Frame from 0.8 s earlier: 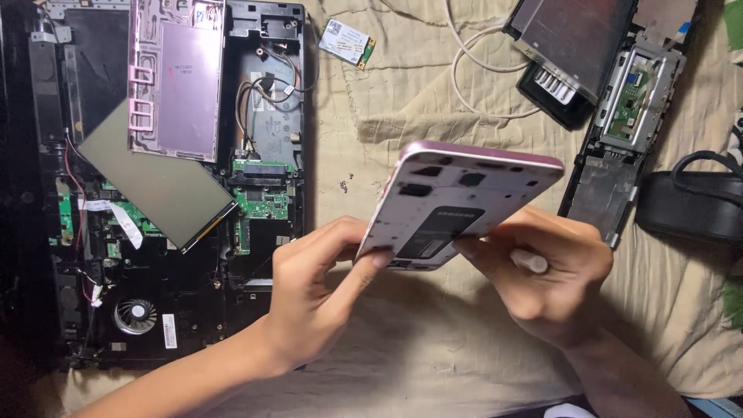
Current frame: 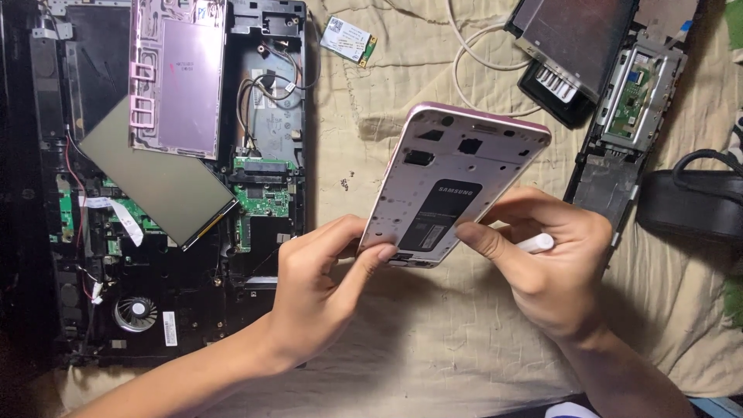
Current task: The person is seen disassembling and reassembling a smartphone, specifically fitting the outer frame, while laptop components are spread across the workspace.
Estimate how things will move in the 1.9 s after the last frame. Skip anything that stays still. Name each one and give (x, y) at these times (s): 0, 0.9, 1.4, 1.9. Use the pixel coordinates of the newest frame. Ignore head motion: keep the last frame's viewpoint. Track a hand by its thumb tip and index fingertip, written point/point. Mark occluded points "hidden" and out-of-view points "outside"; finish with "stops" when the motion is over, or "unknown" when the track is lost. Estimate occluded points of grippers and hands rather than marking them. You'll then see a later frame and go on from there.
pink Samsung smartphone: (450, 183) (404, 220) (400, 220) (403, 213)
white-handled screwdriver: (534, 244) (514, 255) (509, 250) (514, 242)
left hand: (387, 244)/(382, 252) (353, 232)/(357, 212) (349, 227)/(356, 218) (355, 226)/(361, 212)
right hand: (461, 225)/(477, 223) (438, 248)/(448, 242) (433, 244)/(449, 244) (438, 235)/(448, 231)

